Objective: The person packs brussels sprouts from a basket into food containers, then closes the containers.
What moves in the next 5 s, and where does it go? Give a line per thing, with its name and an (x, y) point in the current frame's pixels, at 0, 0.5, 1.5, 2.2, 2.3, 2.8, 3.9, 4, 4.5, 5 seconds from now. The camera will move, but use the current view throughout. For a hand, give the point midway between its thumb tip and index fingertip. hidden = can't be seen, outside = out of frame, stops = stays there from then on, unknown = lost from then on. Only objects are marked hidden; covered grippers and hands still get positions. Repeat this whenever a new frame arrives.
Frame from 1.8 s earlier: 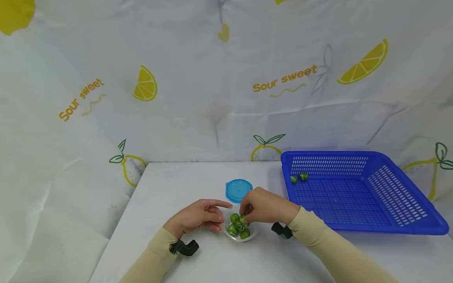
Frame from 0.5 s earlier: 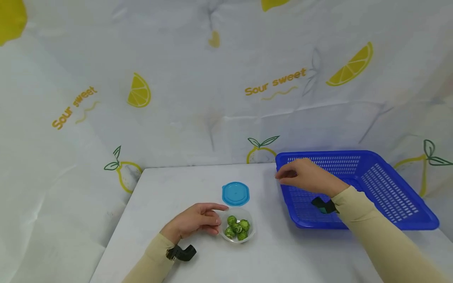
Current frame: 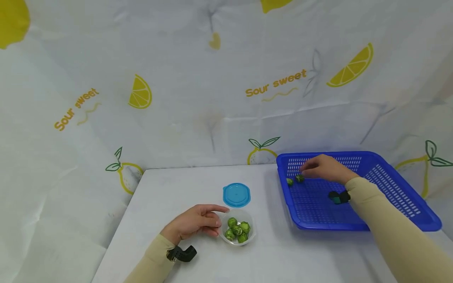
green brussels sprout: (300, 178) (300, 178) (297, 179) (297, 180) (298, 180) (302, 176) (240, 207) (238, 210) (237, 214) (237, 214)
right hand: (307, 173) (311, 175) (307, 179) (306, 179) (306, 179) (307, 173) (246, 206) (244, 209) (242, 213) (242, 214)

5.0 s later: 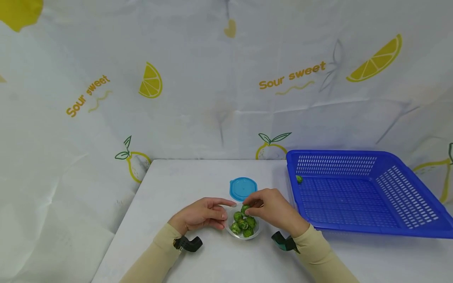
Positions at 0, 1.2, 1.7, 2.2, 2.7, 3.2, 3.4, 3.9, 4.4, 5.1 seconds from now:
green brussels sprout: (299, 179) (299, 179) (299, 179) (298, 179) (298, 178) (298, 178) (298, 179) (309, 179) (271, 198) (244, 224)
right hand: (250, 210) (278, 190) (309, 177) (304, 179) (303, 180) (303, 181) (304, 181) (313, 182) (276, 200) (248, 226)

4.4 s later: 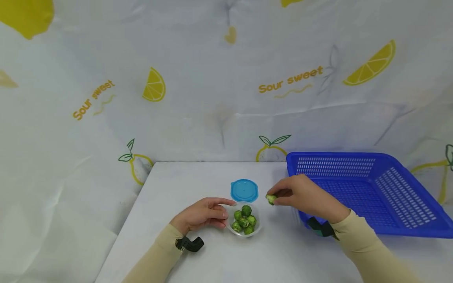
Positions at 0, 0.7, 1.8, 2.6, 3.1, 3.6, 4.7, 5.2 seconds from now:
green brussels sprout: (272, 199) (245, 225) (243, 224) (243, 224) (243, 224) (243, 224) hidden hidden
light blue plastic lid: (244, 190) (244, 190) (244, 190) (244, 190) (244, 190) (242, 188) (239, 202) (241, 208)
left hand: (236, 211) (236, 211) (233, 210) (227, 193) (236, 189) (234, 187) (228, 193) (230, 199)
right hand: (276, 200) (249, 226) (250, 190) (265, 190) (264, 191) (263, 189) (261, 197) (260, 201)

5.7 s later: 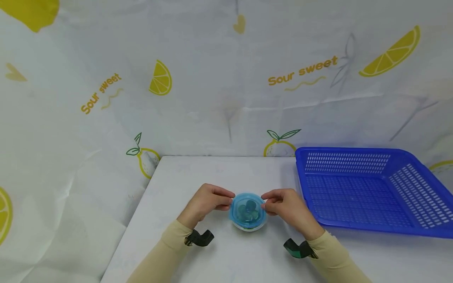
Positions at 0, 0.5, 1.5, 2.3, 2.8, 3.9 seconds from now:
light blue plastic lid: (248, 211) (248, 212) (245, 202) stops
clear plastic food container: (248, 219) (248, 219) (245, 209) stops
right hand: (267, 204) (267, 206) (265, 196) stops

